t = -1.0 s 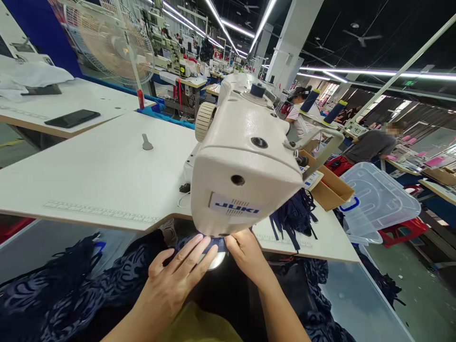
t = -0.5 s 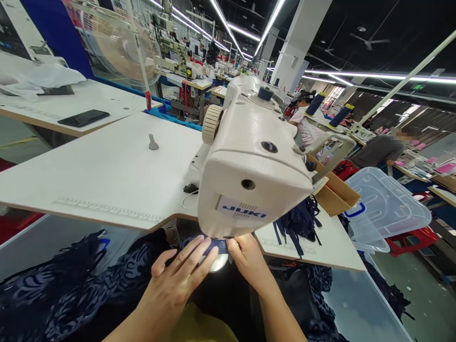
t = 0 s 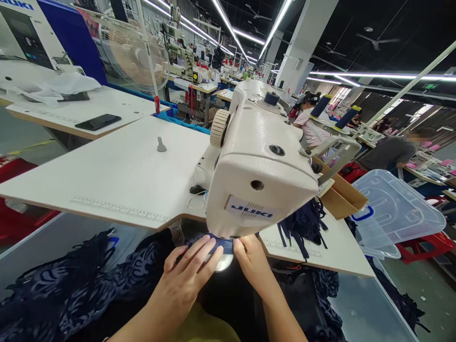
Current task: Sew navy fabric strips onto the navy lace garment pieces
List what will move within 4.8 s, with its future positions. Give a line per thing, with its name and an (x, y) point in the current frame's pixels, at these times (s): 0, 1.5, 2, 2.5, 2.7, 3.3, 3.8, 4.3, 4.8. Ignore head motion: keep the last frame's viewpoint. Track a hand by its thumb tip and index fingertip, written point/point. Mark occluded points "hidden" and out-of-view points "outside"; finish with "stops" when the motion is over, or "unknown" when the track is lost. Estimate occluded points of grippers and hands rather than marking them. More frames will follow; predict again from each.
navy lace garment piece: (223, 248) (299, 266) (308, 280) (215, 286) (212, 290) (214, 302) (222, 288) (212, 309) (209, 299)
right hand: (237, 238)/(230, 248) (350, 249)/(343, 248) (344, 254)/(329, 250) (231, 272)/(225, 267) (224, 271)/(218, 267) (225, 275)/(215, 261) (236, 266)/(231, 266) (221, 296)/(217, 298) (221, 279)/(217, 289)

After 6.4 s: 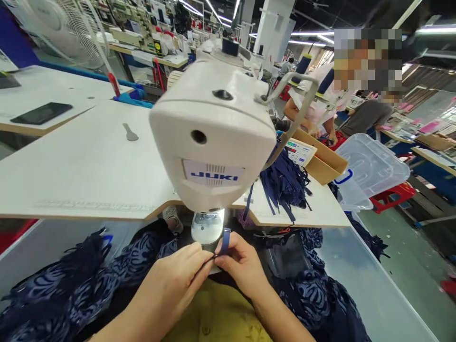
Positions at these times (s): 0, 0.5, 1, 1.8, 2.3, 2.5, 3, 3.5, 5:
navy lace garment piece: (217, 268) (218, 264) (219, 265) (204, 225) (205, 226) (205, 225) (203, 222) (206, 223) (212, 232)
left hand: (211, 263)/(214, 262) (201, 268)/(215, 250) (207, 262)/(214, 264) (200, 251)/(214, 236) (210, 241)/(218, 226) (210, 237)/(219, 225) (209, 235)/(217, 222) (210, 235)/(219, 223) (197, 252)/(219, 235)
right hand: (215, 261)/(216, 253) (222, 258)/(220, 262) (225, 254)/(221, 255) (216, 221)/(220, 217) (224, 206)/(217, 207) (222, 204)/(216, 205) (220, 203)/(214, 207) (221, 205)/(212, 201) (227, 211)/(229, 217)

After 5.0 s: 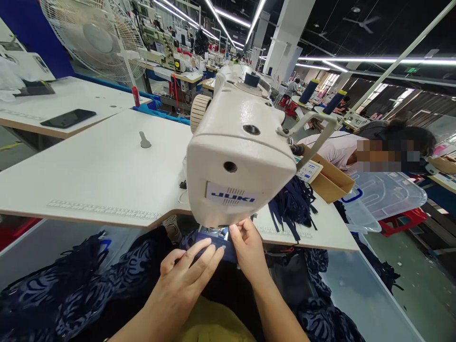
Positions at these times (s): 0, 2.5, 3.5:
bunch of navy lace garments: hidden (307, 316) (321, 317)
right hand: (233, 226)/(235, 233) (307, 249)/(312, 246) (319, 267)/(315, 254)

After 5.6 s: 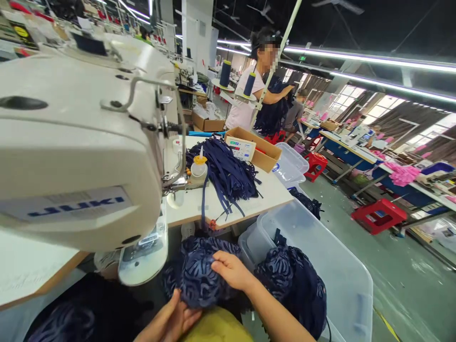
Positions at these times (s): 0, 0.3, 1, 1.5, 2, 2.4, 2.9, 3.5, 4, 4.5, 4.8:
navy lace garment piece: (198, 279) (203, 293) outside (147, 322) (156, 282) (158, 276) (157, 280) (157, 280) (154, 282) (164, 278) (173, 273)
left hand: (180, 282)/(200, 288) (149, 277)/(153, 277) unknown
right hand: (211, 263)/(212, 270) (230, 265)/(229, 272) (224, 306)/(237, 313) (170, 320)/(154, 308) (162, 250)/(173, 252) (172, 242)/(166, 233) (163, 238)/(161, 249) (164, 238)/(158, 248) (164, 238)/(161, 251) (179, 240)/(179, 243) (199, 248)/(198, 251)

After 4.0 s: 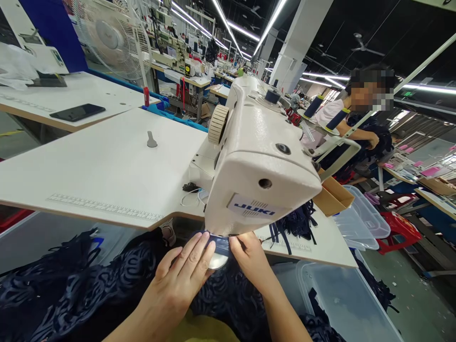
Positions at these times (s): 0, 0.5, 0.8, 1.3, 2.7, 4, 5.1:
navy lace garment piece: (221, 272) (225, 273) (228, 271) (202, 271) (223, 271) (230, 267) (226, 274)
navy fabric strip: hidden hidden hidden hidden hidden (264, 240) (235, 236)
left hand: (212, 265)/(218, 242) (214, 264)/(222, 243) (215, 267)/(222, 247) (155, 247)/(163, 232) (189, 266)/(216, 245) (226, 288)/(226, 251) (202, 278)/(226, 267)
right hand: (233, 236)/(228, 246) (239, 244)/(237, 246) (248, 261)/(244, 263) (229, 247)/(228, 256) (241, 229)/(238, 233) (268, 233)/(262, 227) (231, 234)/(233, 227)

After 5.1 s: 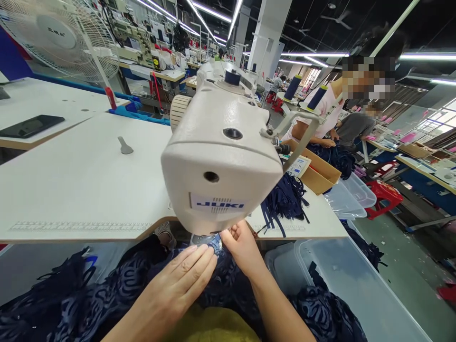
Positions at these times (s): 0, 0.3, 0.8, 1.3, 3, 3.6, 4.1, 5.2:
navy lace garment piece: (219, 271) (221, 270) (220, 269) (226, 269) (225, 268) (225, 269) (228, 268) (202, 270)
left hand: (194, 280)/(219, 264) (196, 276)/(219, 262) (192, 276)/(219, 259) (209, 264)/(221, 248) (213, 261)/(216, 245) (213, 264)/(219, 247) (216, 259)/(222, 241) unknown
right hand: (221, 230)/(223, 223) (221, 231)/(223, 224) (221, 231)/(223, 227) (220, 221)/(211, 221) (217, 219)/(210, 206) (219, 219)/(208, 212) (218, 214)/(210, 202) (216, 214)/(211, 212)

